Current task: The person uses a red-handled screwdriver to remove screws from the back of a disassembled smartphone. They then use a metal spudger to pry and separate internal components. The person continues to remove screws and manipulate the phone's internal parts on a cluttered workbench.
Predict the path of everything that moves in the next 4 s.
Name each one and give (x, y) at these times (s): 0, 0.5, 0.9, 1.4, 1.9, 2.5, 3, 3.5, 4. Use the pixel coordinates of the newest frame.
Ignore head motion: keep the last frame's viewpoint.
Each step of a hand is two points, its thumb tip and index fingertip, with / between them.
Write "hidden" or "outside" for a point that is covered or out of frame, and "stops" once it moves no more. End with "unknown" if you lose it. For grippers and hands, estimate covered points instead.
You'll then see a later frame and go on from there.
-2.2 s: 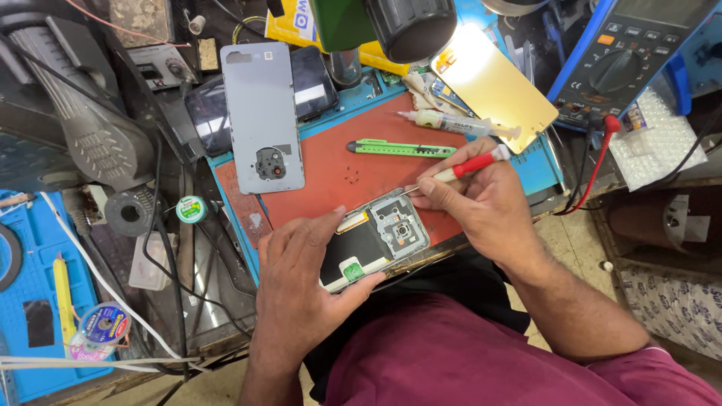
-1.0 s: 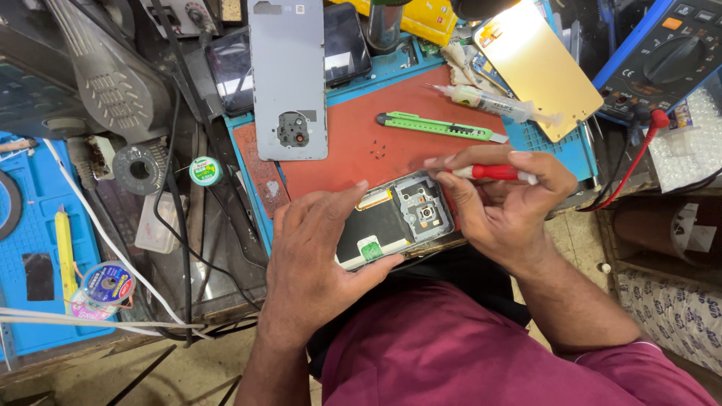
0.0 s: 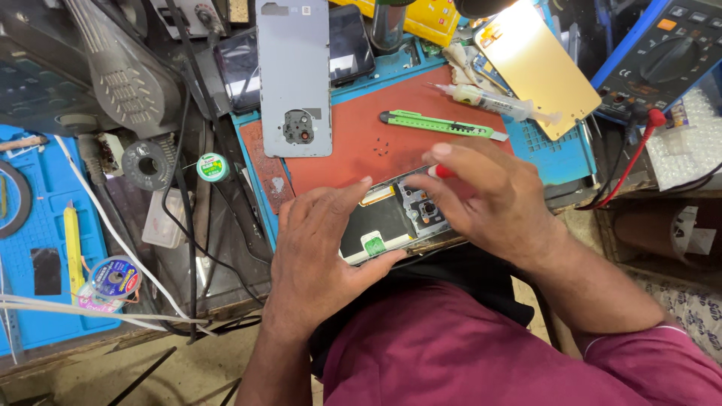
red-handled screwdriver: (443, 171) (442, 160) (445, 151) (442, 149) (443, 153) (445, 153) (447, 158) (426, 174) (417, 171)
right hand: (418, 185)/(444, 149) (431, 176)/(428, 122) (421, 175)/(437, 129) (431, 171)/(436, 110) (428, 169)/(442, 109) (427, 168)/(454, 106) (432, 175)/(465, 126) (402, 190)/(433, 148) (412, 194)/(404, 153)

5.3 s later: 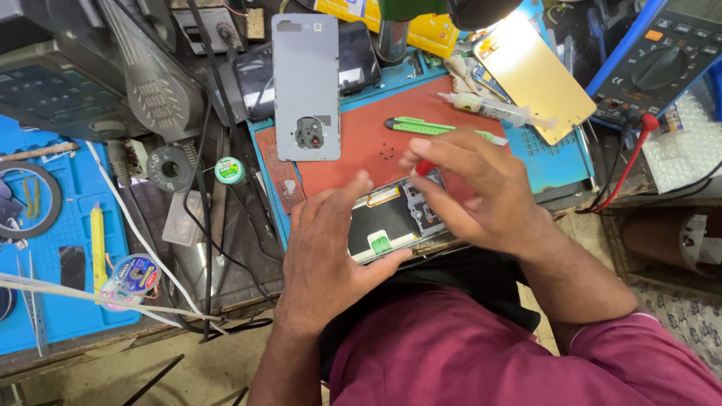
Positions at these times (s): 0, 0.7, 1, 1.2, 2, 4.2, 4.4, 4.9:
red-handled screwdriver: (424, 167) (438, 163) (490, 133) (480, 117) (396, 176) hidden hidden (368, 181)
disassembled smartphone: (386, 220) (379, 225) (400, 216) (413, 209) (421, 204) stops
left hand: (403, 258)/(361, 173) (352, 277)/(278, 197) (368, 271)/(293, 186) (384, 264)/(321, 177) (389, 264)/(317, 173) unknown
right hand: (412, 180)/(414, 136) (426, 182)/(448, 129) (463, 152)/(524, 89) (458, 137)/(519, 65) (386, 198)/(405, 147) (339, 230)/(324, 199) (348, 225)/(331, 204) (362, 204)/(346, 155)

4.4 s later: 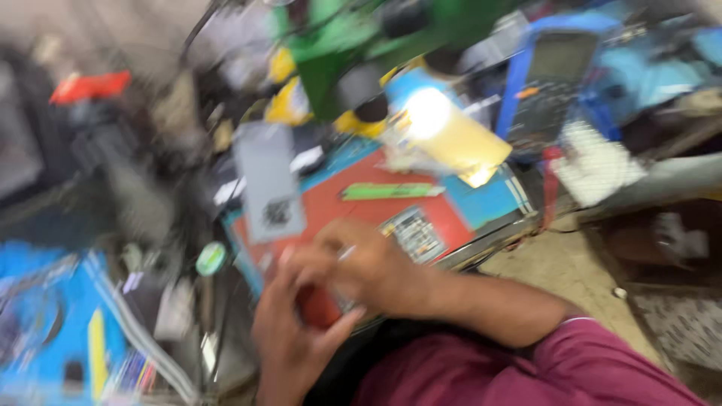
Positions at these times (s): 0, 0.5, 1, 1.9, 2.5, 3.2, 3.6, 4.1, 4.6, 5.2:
red-handled screwdriver: hidden (326, 244) (335, 241) (361, 206) (365, 201) (338, 263) (339, 250) (340, 236) (341, 223) (331, 240)
left hand: (359, 312)/(299, 252) (363, 310)/(284, 246) (362, 308)/(284, 246) (364, 307)/(285, 242) (353, 366)/(333, 376) (296, 389)/(281, 381) outside outside outside (365, 310)/(290, 257)
right hand: (319, 285)/(297, 270) (328, 264)/(301, 227) (334, 256)/(317, 217) (354, 225)/(350, 204) (364, 224)/(360, 212) (331, 268)/(313, 249) unknown

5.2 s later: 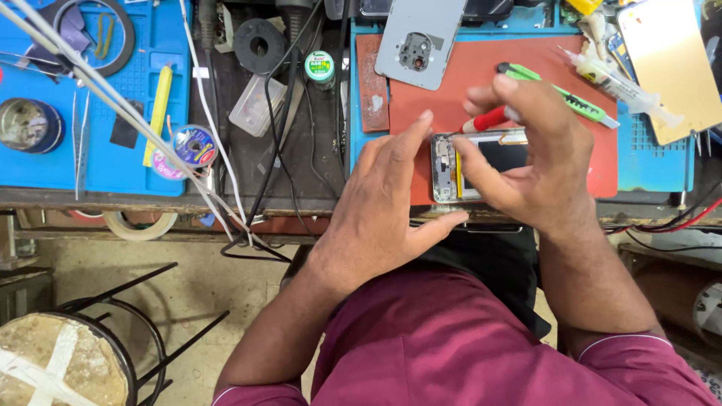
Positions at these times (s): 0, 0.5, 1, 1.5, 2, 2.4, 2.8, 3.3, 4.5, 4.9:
red-handled screwdriver: (484, 121) (553, 109) (494, 129) (493, 136) (508, 126) (495, 131) (461, 131) (470, 122) (469, 128) (535, 129)
left hand: (457, 220)/(421, 116) (452, 206)/(422, 96) (451, 206)/(423, 98) (449, 206)/(419, 94) (451, 207)/(419, 93) (451, 205)/(419, 92) (449, 203)/(416, 93) (452, 206)/(402, 82) (451, 207)/(394, 84) (452, 208)/(395, 85)
right hand: (465, 137)/(510, 75) (508, 117)/(603, 64) (468, 137)/(528, 79) (467, 135)/(519, 89) (473, 132)/(535, 83) (464, 138)/(515, 89) (430, 139)/(462, 92) (450, 131)/(462, 82) (453, 137)/(474, 76) (500, 133)/(569, 67)

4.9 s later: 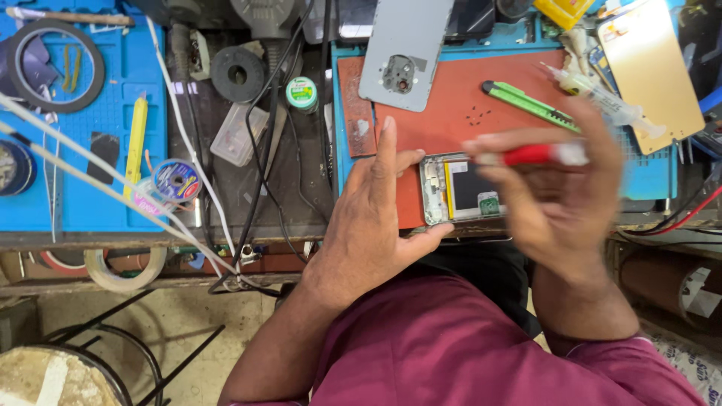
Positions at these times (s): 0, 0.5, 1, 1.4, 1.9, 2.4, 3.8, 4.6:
red-handled screwdriver: (523, 155) (496, 126) (522, 126) stops
disassembled smartphone: (492, 186) (476, 192) (490, 196) (490, 196) (490, 196) (490, 196) (492, 188) (487, 192)
metal spudger: hidden hidden hidden outside (713, 169) outside (490, 182) (488, 166)
left hand: (445, 232)/(382, 119) (428, 235)/(424, 162) (387, 224)/(378, 155) (398, 231)/(403, 166) (435, 241)/(431, 157) (482, 271)/(478, 221) (437, 241)/(381, 131) (436, 239)/(371, 125)
right hand: (490, 165)/(555, 104) (535, 153)/(542, 115) outside (721, 213)/outside (713, 177)/(719, 180) outside (480, 196)/(451, 166) (489, 178)/(445, 160)

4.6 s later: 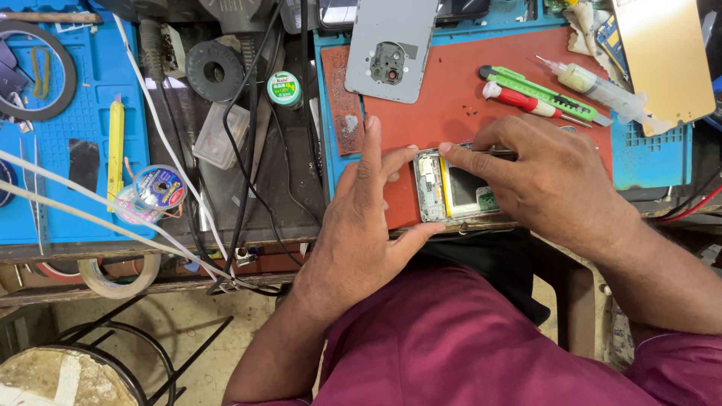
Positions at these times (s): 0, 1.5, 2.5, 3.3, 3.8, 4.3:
disassembled smartphone: (492, 180) (492, 183) (494, 184) (506, 183) stops
metal spudger: (492, 153) (486, 145) hidden (494, 293) (516, 207) (497, 162)
left hand: (438, 232)/(365, 116) (440, 231)/(367, 114) (442, 232)/(364, 114) (469, 298)/(466, 288) (510, 340)/(488, 329) (450, 249)/(428, 214)
right hand: (494, 165)/(446, 148) (493, 177)/(452, 149) (463, 170)/(450, 155) (497, 301)/(486, 281) (541, 232)/(529, 209) (487, 186)/(467, 159)

